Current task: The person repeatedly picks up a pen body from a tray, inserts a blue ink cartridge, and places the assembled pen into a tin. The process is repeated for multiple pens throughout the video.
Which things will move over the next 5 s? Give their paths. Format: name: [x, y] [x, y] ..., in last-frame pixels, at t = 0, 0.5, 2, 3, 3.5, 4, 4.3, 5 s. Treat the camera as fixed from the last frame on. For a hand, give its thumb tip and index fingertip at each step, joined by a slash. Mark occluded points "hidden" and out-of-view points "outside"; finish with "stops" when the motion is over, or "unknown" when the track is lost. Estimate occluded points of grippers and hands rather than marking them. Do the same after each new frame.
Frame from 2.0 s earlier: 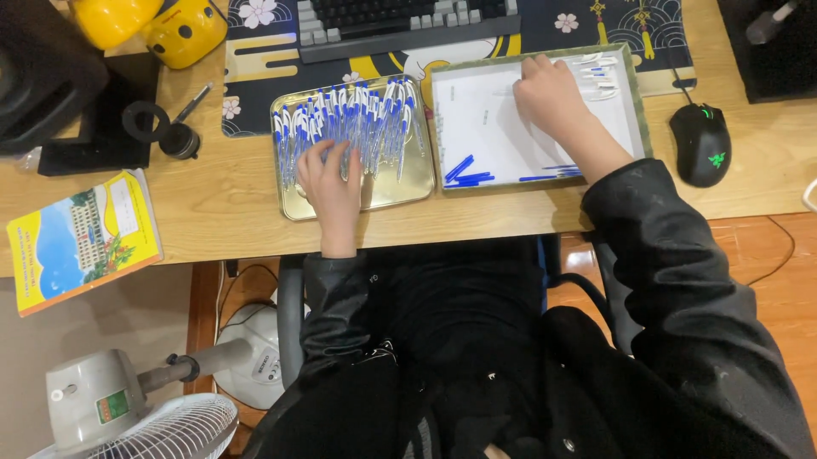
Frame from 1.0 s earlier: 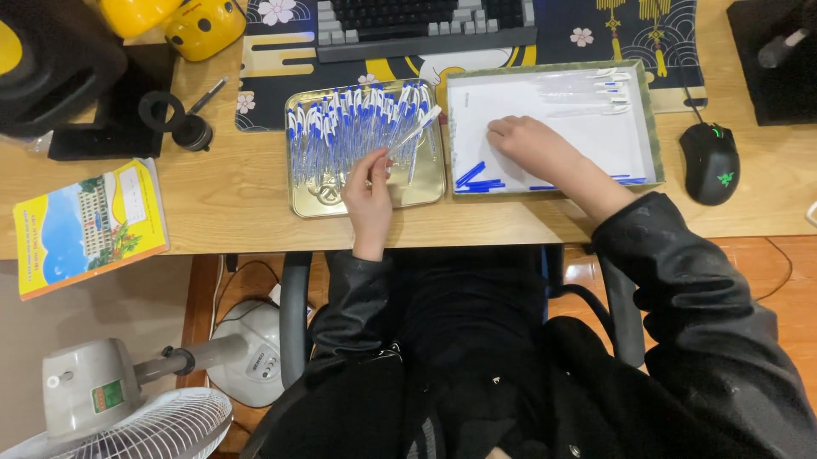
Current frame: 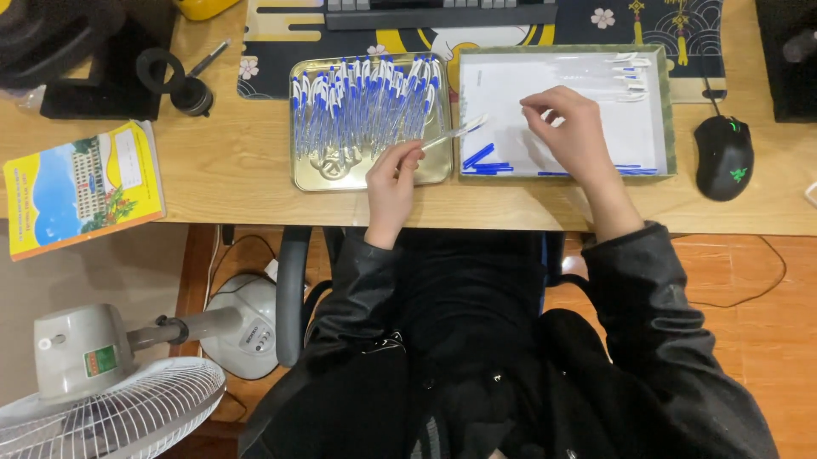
clear pen barrel with white clip: [452, 134] [470, 144] [463, 143] [432, 119] [462, 139] [475, 145] [473, 150] [473, 144]
thin blue ink cartridge: hidden hidden [600, 166] [596, 113] [597, 91] [564, 89] [549, 98] [498, 124]
small metal spring: [523, 107] [512, 127] hidden hidden hidden hidden hidden hidden
left hand: [416, 151]/[423, 144] [427, 156]/[436, 150] [427, 155]/[437, 151] [429, 159]/[432, 151] [445, 169]/[447, 161] stops
right hand: [526, 113]/[522, 105] [518, 129]/[514, 122] [597, 160]/[595, 155] [600, 117]/[599, 102] [591, 98]/[586, 108] [560, 89]/[559, 88] [547, 98]/[544, 96] [513, 124]/[509, 111]

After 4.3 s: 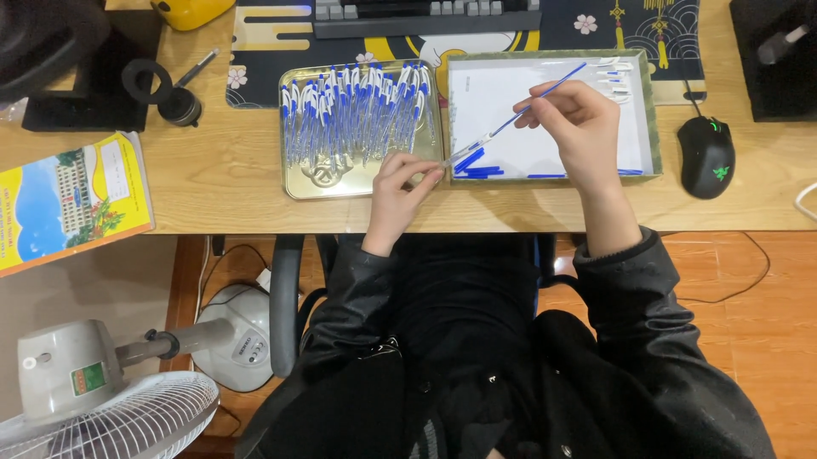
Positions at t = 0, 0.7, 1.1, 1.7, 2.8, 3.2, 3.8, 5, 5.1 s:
clear pen barrel with white clip: [465, 153] [464, 146] [459, 148] [460, 152] [462, 151] [463, 152] [460, 148] [470, 178] [469, 180]
thin blue ink cartridge: [537, 99] [488, 126] [456, 150] [456, 154] [458, 154] [459, 154] [456, 150] [464, 178] [464, 180]
blue pen plunger: hidden hidden hidden [513, 128] [509, 113] [511, 120] [505, 116] [492, 180] [492, 183]
left hand: [439, 175]/[440, 166] [440, 174]/[438, 164] [440, 173]/[439, 164] [441, 174]/[437, 164] [437, 174]/[437, 165] [441, 173]/[438, 164] [438, 170]/[434, 162] [452, 175]/[453, 177] [454, 174]/[454, 181]
right hand: [535, 100]/[533, 98] [503, 126]/[499, 113] [497, 168]/[494, 165] [508, 143]/[505, 130] [495, 126]/[500, 126] [494, 137]/[497, 127] [527, 132]/[523, 100] [487, 186]/[488, 172] [482, 187]/[481, 176]

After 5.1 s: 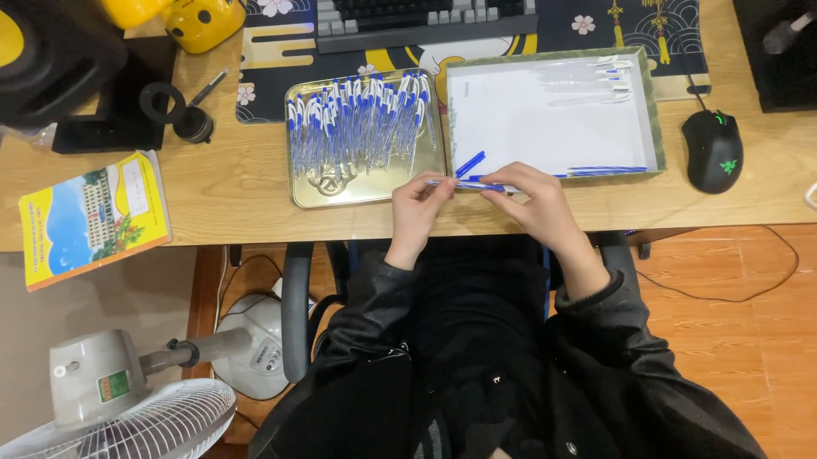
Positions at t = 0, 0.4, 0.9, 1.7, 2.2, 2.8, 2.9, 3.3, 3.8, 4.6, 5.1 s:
clear pen barrel with white clip: [470, 185] [470, 184] [460, 180] [442, 178] [415, 159] hidden hidden hidden hidden hidden hidden
thin blue ink cartridge: [465, 185] [465, 184] [455, 181] [436, 177] [410, 160] hidden hidden hidden hidden hidden hidden
blue pen plunger: [493, 187] [492, 185] [480, 179] [461, 179] [432, 156] hidden hidden hidden hidden hidden hidden
clear pen barrel with white clip: hidden hidden hidden hidden hidden [606, 94] [558, 105] [393, 132] [416, 131] [432, 144] [434, 145]
small metal spring: [466, 89] [466, 89] [466, 89] [466, 89] [466, 89] [466, 89] [466, 89] [466, 89] [468, 99] [473, 120] [458, 126]
left hand: [455, 180]/[456, 187] [447, 178]/[450, 194] [436, 172]/[440, 192] [415, 169]/[422, 188] [396, 163]/[398, 155] [372, 142]/[367, 130] [390, 149]/[394, 152] [414, 138]/[420, 133] [423, 152]/[421, 140] [431, 158]/[430, 148] [431, 159]/[431, 148]
right hand: [482, 192]/[481, 180] [486, 188]/[486, 174] [481, 186]/[490, 154] [468, 186]/[471, 170] [510, 156]/[507, 137] [574, 106]/[573, 113] [543, 111]/[542, 112] [473, 135]/[455, 130] [485, 105]/[474, 98] [479, 114]/[477, 115] [465, 121]/[462, 120]

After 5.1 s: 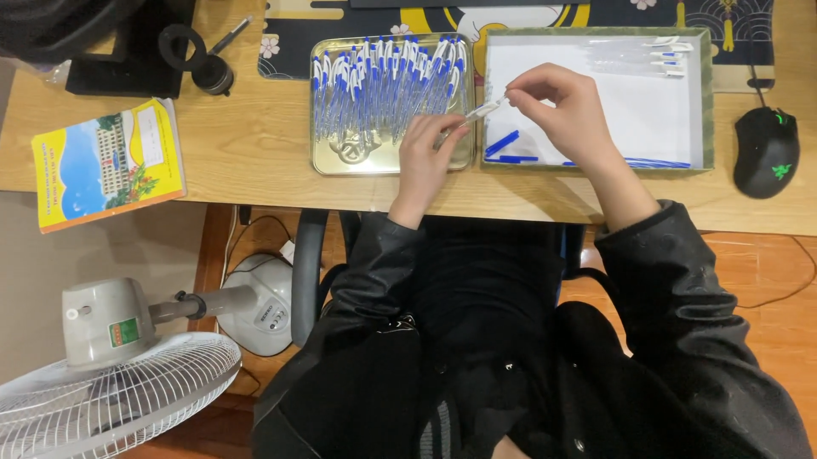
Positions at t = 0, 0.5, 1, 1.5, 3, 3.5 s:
clear pen barrel with white clip: [470, 117] [472, 117] [474, 116] [467, 116] [489, 109] [478, 108]
thin blue ink cartridge: hidden [653, 161] [663, 150] [594, 83] [498, 103] [473, 111]
right hand: [510, 93]/[506, 92] [637, 155]/[642, 151] [652, 145]/[654, 146] [590, 76]/[585, 70] [521, 94]/[537, 45] [507, 148]/[504, 141]

